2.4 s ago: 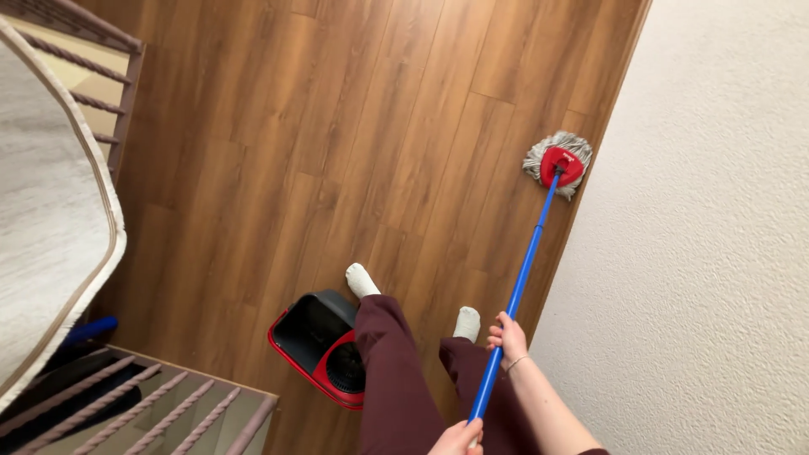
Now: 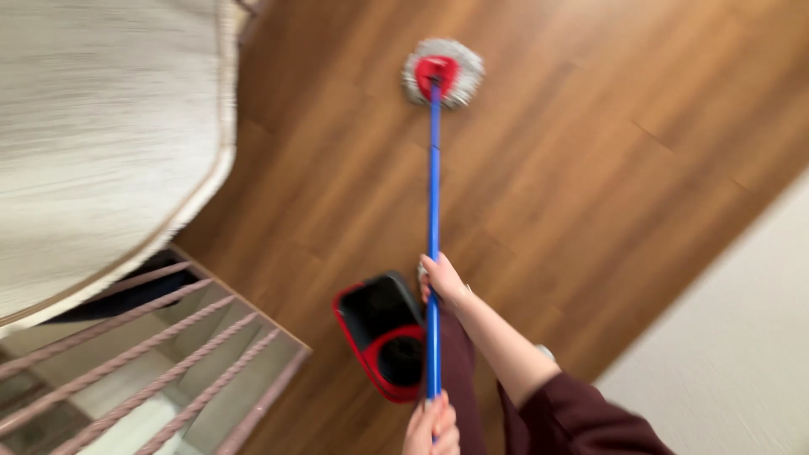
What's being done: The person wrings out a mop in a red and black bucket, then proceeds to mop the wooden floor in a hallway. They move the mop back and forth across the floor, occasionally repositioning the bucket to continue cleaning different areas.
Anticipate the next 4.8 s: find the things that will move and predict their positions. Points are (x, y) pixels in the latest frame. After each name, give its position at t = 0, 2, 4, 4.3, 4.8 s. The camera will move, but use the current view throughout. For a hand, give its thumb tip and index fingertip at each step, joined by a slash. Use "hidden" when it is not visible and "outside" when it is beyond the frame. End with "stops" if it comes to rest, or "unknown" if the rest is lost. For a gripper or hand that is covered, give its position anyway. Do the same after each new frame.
mop with blue handle and red head: (435, 183) (427, 172) (442, 233) (298, 144) (394, 221)
left hand: (438, 399)/(445, 396) (459, 362)/(461, 364) (441, 419)/(452, 420) (329, 286)/(338, 290) (423, 406)/(426, 423)
right hand: (420, 256)/(427, 265) (429, 233)/(438, 207) (425, 304)/(443, 278) (305, 184)/(318, 157) (393, 275)/(408, 244)

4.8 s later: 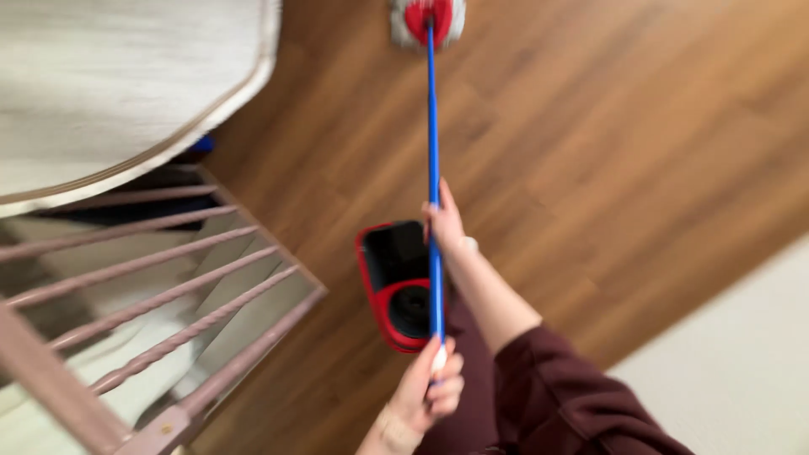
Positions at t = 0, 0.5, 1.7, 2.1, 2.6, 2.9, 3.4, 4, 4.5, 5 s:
mop with blue handle and red head: (434, 139) (647, 391) (424, 207) (270, 118) (438, 266) (552, 426) (461, 276) (288, 132) (464, 307) (558, 428)
left hand: (442, 338)/(443, 356) outside (357, 384)/(344, 393) (258, 259)/(268, 274) (337, 417)/(334, 443) outside (354, 419)/(354, 442) (288, 274)/(295, 291) outside outside
right hand: (423, 206)/(443, 176) (580, 425)/(601, 410) (389, 273)/(389, 285) (273, 182)/(281, 184) (383, 324)/(386, 328) (486, 431)/(482, 440) (411, 323)/(413, 335) (298, 189)/(305, 194) (417, 358)/(419, 369) (503, 426)/(498, 438)

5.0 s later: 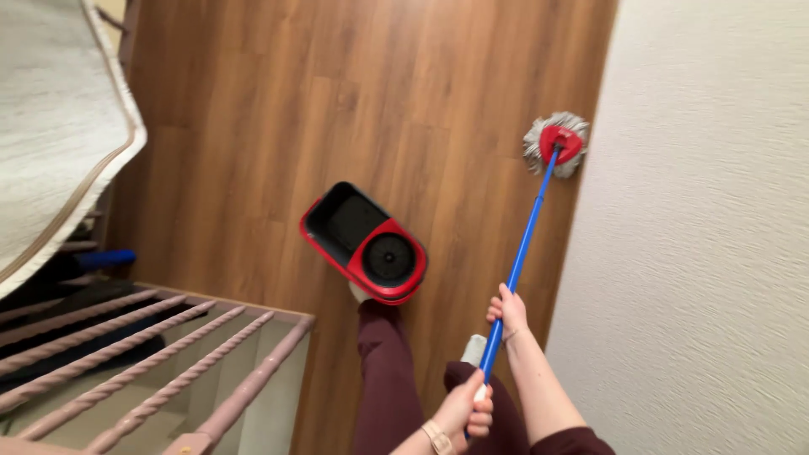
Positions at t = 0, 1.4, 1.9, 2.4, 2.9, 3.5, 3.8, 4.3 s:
mop with blue handle and red head: (528, 234) (385, 182) (513, 248) (261, 132) (173, 193) (508, 259) (515, 279) (256, 186)
left hand: (483, 370)/(486, 393) (393, 332)/(398, 359) (466, 385)/(460, 407) (287, 280)/(295, 286) (242, 294)/(252, 306) (472, 414)/(465, 440) (464, 421)/(454, 445) (294, 338)/(300, 354)
right hand: (501, 282)/(504, 294) (382, 252)/(392, 259) (483, 297)/(490, 307) (273, 201)/(284, 207) (205, 249)/(215, 249) (477, 315)/(486, 326) (479, 324)/(487, 334) (273, 261)/(283, 259)

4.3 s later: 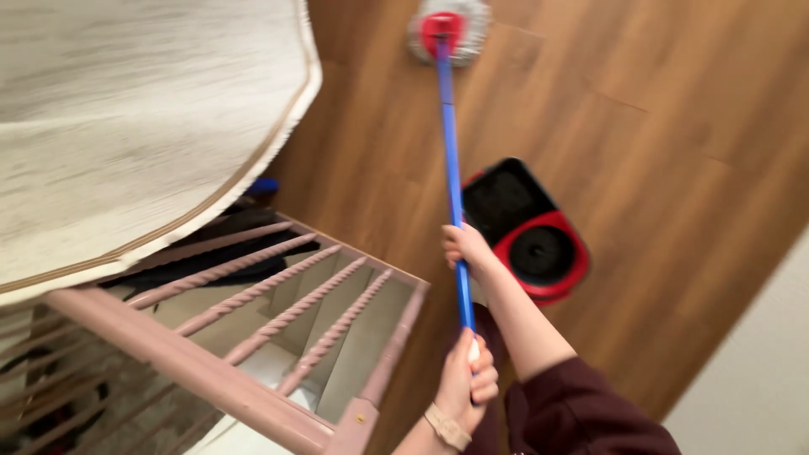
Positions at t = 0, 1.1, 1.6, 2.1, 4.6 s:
mop with blue handle and red head: (451, 152) (351, 175) (347, 173) (351, 178) (360, 253)
red and black mop bucket: (523, 230) (523, 230) (513, 225) (532, 225) outside
left hand: (472, 328)/(477, 348) (400, 308)/(414, 311) (394, 302)/(409, 312) (385, 299)/(390, 304) (351, 249)/(355, 236)
right hand: (442, 233)/(454, 233) (483, 285)/(482, 297) (502, 275)/(498, 277) (545, 261)/(541, 259) outside

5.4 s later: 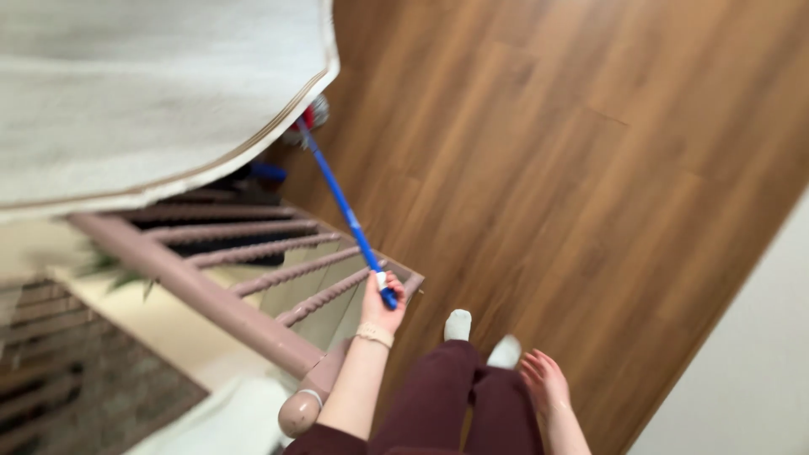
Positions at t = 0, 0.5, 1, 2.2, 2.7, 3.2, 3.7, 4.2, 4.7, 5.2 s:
mop with blue handle and red head: (334, 187) (338, 165) (332, 161) (593, 264) (468, 138) (361, 88) (573, 207) (692, 299) (527, 152) (352, 141)
left hand: (376, 269)/(387, 273) (396, 246)/(412, 251) (338, 194)/(370, 197) (625, 366)/(605, 349) (523, 233)/(504, 228) (407, 170)/(388, 166) (584, 346)/(558, 314) (627, 430)/(618, 430) (509, 277)/(503, 286) (401, 209)/(404, 220)
right hand: (537, 358)/(535, 351) (412, 216)/(409, 224) (350, 190)/(351, 199) outside (543, 278)/(546, 306) (414, 191)/(415, 203) (569, 398)/(560, 406) outside (490, 313)/(484, 339) (403, 233)/(406, 255)

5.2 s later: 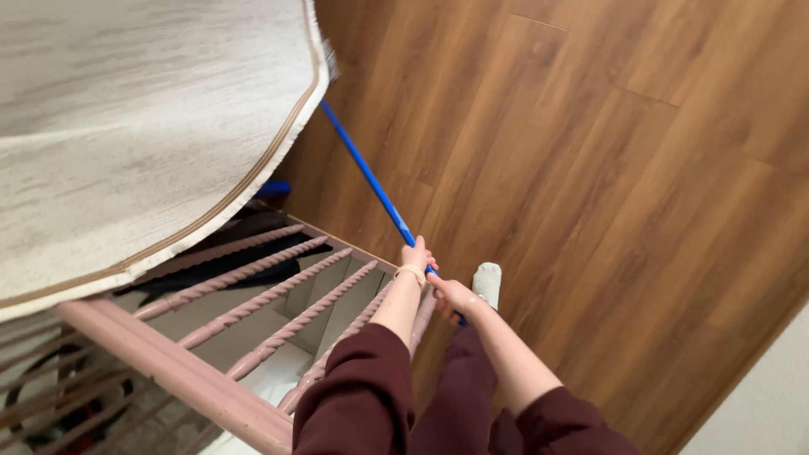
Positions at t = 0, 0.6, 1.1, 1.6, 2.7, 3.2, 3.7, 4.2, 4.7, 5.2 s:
mop with blue handle and red head: (363, 167) (602, 262) (727, 392) (545, 220) (465, 180) (767, 308) (694, 222) (404, 135) (477, 193) (735, 350)
left hand: (424, 235)/(428, 246) (565, 381)/(560, 386) outside (511, 335)/(502, 338) (476, 281)/(467, 284) (657, 411)/(639, 407) (596, 337)/(579, 331) (436, 249)/(431, 254) (484, 317)/(478, 324) outside/(622, 447)
right hand: (427, 272)/(433, 294) (562, 440)/outside outside (489, 378)/(480, 404) (482, 346)/(471, 356) outside (565, 360)/(541, 375) (430, 287)/(425, 316) (487, 375)/(477, 398) outside

